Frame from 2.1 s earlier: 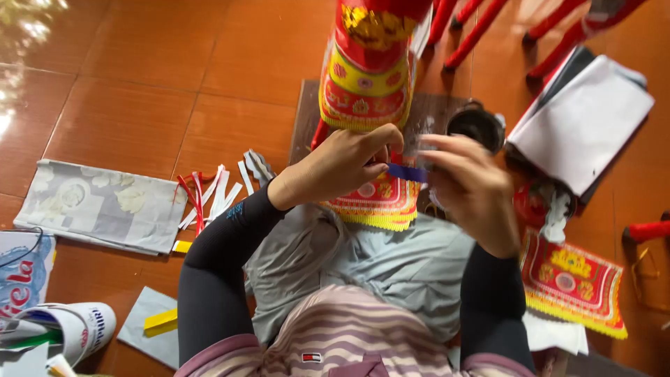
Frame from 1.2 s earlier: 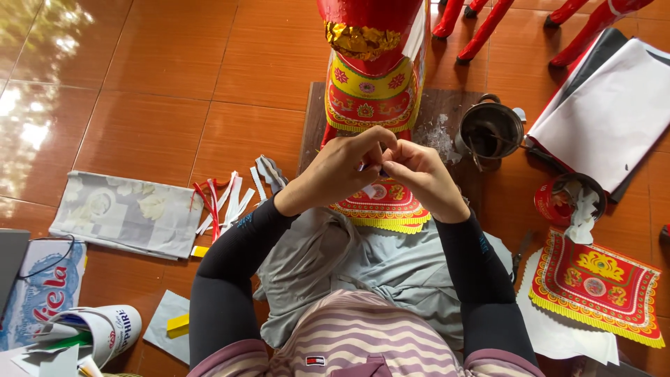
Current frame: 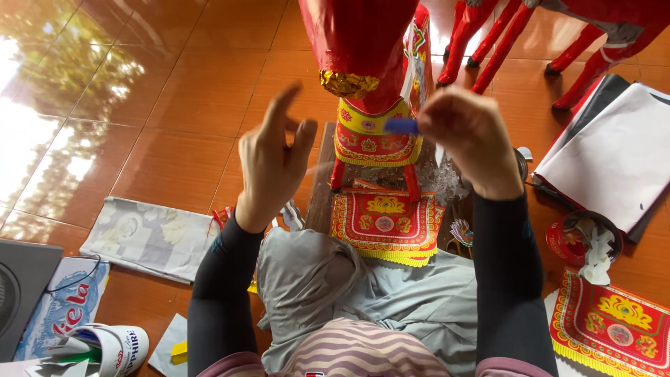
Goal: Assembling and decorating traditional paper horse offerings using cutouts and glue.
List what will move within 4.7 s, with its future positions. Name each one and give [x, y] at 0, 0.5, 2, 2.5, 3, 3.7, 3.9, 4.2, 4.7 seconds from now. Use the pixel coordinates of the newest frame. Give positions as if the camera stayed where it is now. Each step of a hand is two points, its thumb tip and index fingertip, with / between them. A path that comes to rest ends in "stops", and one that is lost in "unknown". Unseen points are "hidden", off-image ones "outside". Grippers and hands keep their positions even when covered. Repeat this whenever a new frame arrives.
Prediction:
blue serrated paper strip: [401, 126] [389, 72] [370, 68] [373, 61] [369, 62] [376, 79] [376, 79] [376, 79] hidden
left hand: [311, 120]/[297, 88] [374, 57]/outside [321, 75]/[284, 12] [331, 65]/[281, 13] [320, 73]/[283, 12] [334, 58]/[274, 4] [320, 59]/[276, 16] [316, 68]/[287, 26] [272, 83]/[240, 35]
right hand: [417, 128]/[418, 125] [395, 70]/[394, 68] [381, 62]/[379, 56] [386, 72]/[379, 37] [384, 78]/[387, 36] [411, 82]/[417, 46] [404, 112]/[400, 82] [387, 121]/[376, 93] [405, 116]/[402, 79]

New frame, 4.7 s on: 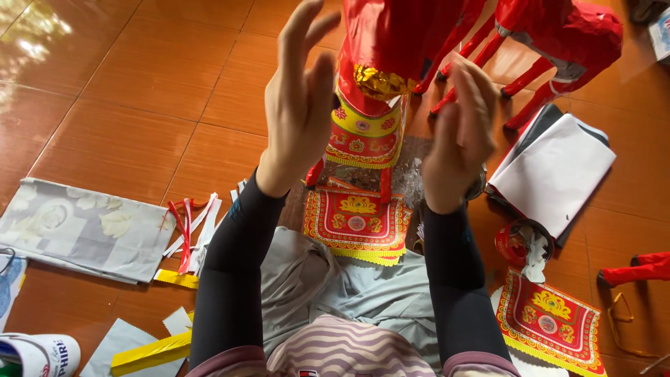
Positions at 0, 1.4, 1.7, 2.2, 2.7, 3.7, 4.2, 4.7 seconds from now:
blue serrated paper strip: hidden [309, 50] [319, 59] [331, 60] [318, 46] [337, 46] [288, 44] [288, 44]
left hand: [329, 58]/[310, 4] [323, 52]/[332, 54] [355, 26]/[367, 21] [381, 19]/[393, 20] [371, 37]/[366, 41] [373, 44]/[373, 44] [310, 79]/[316, 64] [308, 108]/[298, 57]
right hand: [446, 106]/[450, 71] [467, 85]/[479, 83] [429, 73]/[446, 89] [427, 104]/[434, 101] [408, 84]/[408, 90] [390, 67]/[409, 52] [425, 111]/[426, 95] [375, 92]/[370, 60]

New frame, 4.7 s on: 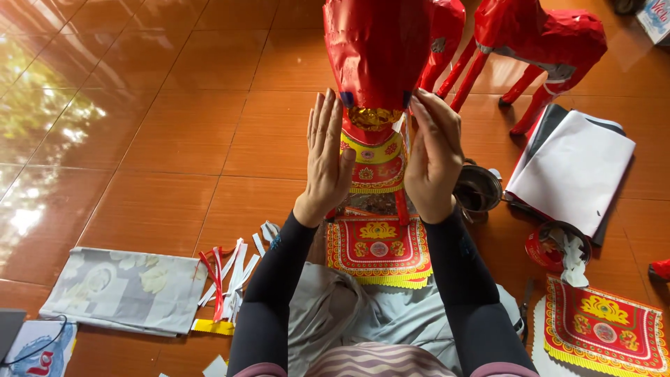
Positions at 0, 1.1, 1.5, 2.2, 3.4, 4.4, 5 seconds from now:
blue serrated paper strip: hidden hidden hidden hidden hidden [338, 221] [357, 230]
bunch of blue and white paper strips: [211, 282] [211, 282] [211, 282] [211, 282] [311, 236] [282, 241] [156, 320]
left hand: [351, 145]/[337, 100] [252, 172]/[243, 152] [199, 256]/[192, 251] [190, 294]/[185, 293] [296, 247]/[295, 238] [252, 235]/[253, 225] [124, 325]/[123, 314]
right hand: [420, 124]/[413, 97] [384, 209]/[378, 201] [370, 281]/[365, 272] [352, 280]/[348, 267] [313, 265]/[312, 255] [335, 247]/[342, 224] [357, 246]/[358, 228]

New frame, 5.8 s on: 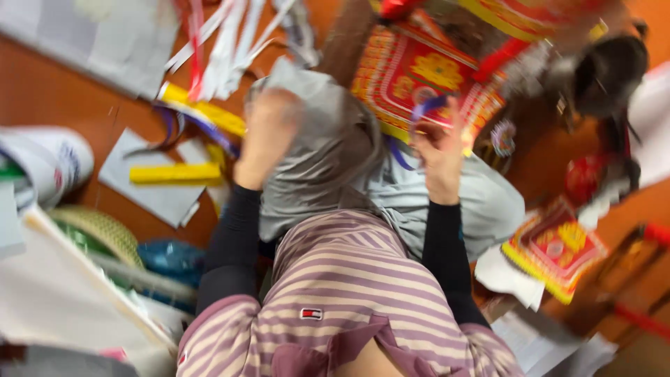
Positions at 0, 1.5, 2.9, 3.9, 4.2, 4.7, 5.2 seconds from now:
blue serrated paper strip: [422, 113] [430, 142] [445, 161] [443, 174] [449, 172] [459, 143] [453, 150]
gold-handled scissors: hidden [479, 143] [485, 237] [504, 217] [503, 212] [472, 225] [453, 197]
left hand: [293, 116]/[295, 105] [412, 150]/[413, 147] [420, 167]/[424, 164] [414, 172]/[418, 167] [421, 168]/[422, 164] [435, 151]/[440, 149] [435, 153]/[446, 132]
right hand: [415, 136]/[452, 100] [470, 150]/[489, 151] [476, 244]/[442, 224] [486, 227]/[455, 200] [483, 221]/[458, 203] [455, 209]/[457, 196] [417, 203]/[430, 186]

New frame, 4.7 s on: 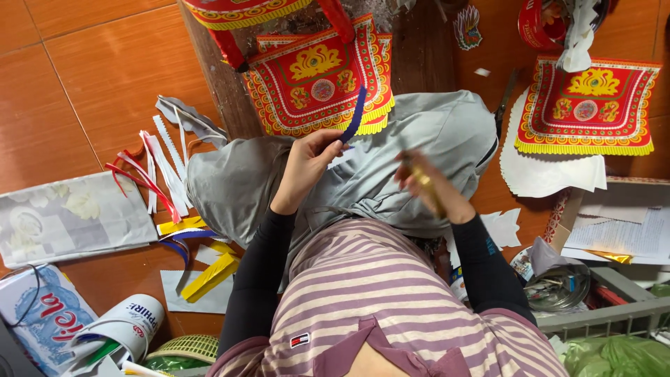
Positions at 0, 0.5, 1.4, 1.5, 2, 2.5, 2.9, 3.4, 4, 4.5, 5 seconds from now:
blue serrated paper strip: [355, 118] [355, 129] [353, 126] [351, 126] [350, 126] [310, 98] [301, 99] [303, 76] [307, 120] [295, 115] [280, 110]
gold-handled scissors: [421, 180] [372, 177] [370, 173] [370, 175] [371, 177] [412, 143] [434, 20] [448, 40] stops
thin glue applicator stick: hidden hidden hidden hidden hidden hidden outside outside outside [449, 19] [347, 122]
left hand: [339, 142]/[345, 135] [340, 145]/[337, 120] [339, 152]/[336, 118] [338, 154]/[337, 121] [341, 165]/[351, 145] [316, 136]/[314, 114] [301, 126]/[301, 104] [305, 99]/[300, 73] [310, 128]/[310, 116] [279, 121]/[279, 113] [252, 106]/[256, 87]
right hand: [406, 170]/[402, 155] [358, 195]/[364, 170] [357, 196]/[363, 162] [357, 199]/[364, 164] [360, 202]/[364, 169] [402, 151]/[401, 124] [441, 27]/[443, 11] [406, 103]/[400, 82] outside [468, 61]/[457, 43] [390, 155]/[375, 139]

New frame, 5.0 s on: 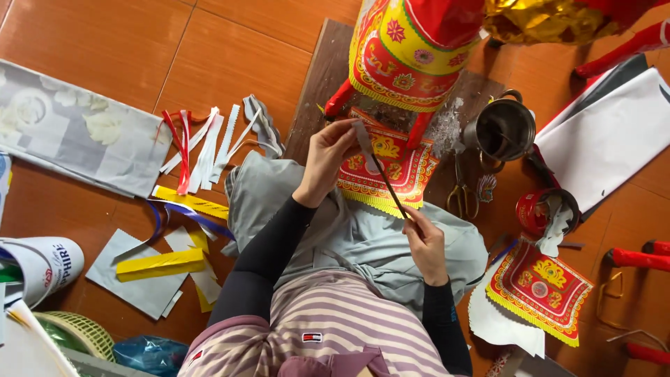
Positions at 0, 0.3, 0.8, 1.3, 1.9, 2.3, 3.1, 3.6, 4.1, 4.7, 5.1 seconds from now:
blue serrated paper strip: [364, 145] [367, 155] [361, 149] [359, 139] [345, 133] [332, 131] [363, 133] [406, 128] [429, 138] [511, 104] outside
thin glue applicator stick: [388, 185] [383, 177] [381, 172] [380, 176] [378, 180] [384, 181] [503, 146] hidden hidden hidden hidden
left hand: [350, 130]/[359, 122] [353, 140]/[364, 132] [348, 137]/[358, 124] [337, 130]/[357, 122] [330, 132]/[348, 133] [336, 140]/[338, 131] [358, 138]/[363, 130] [402, 137]/[412, 127] [407, 145]/[413, 132] [431, 93]/[448, 77] outside
right hand: [407, 225]/[404, 207] [402, 213]/[398, 196] [402, 210]/[399, 193] [396, 209]/[394, 192] [396, 213]/[394, 196] [402, 218]/[399, 201] [502, 178]/[505, 170] [430, 162]/[421, 150] [442, 156]/[447, 150] [587, 126]/[592, 125] [651, 11]/[641, 8]

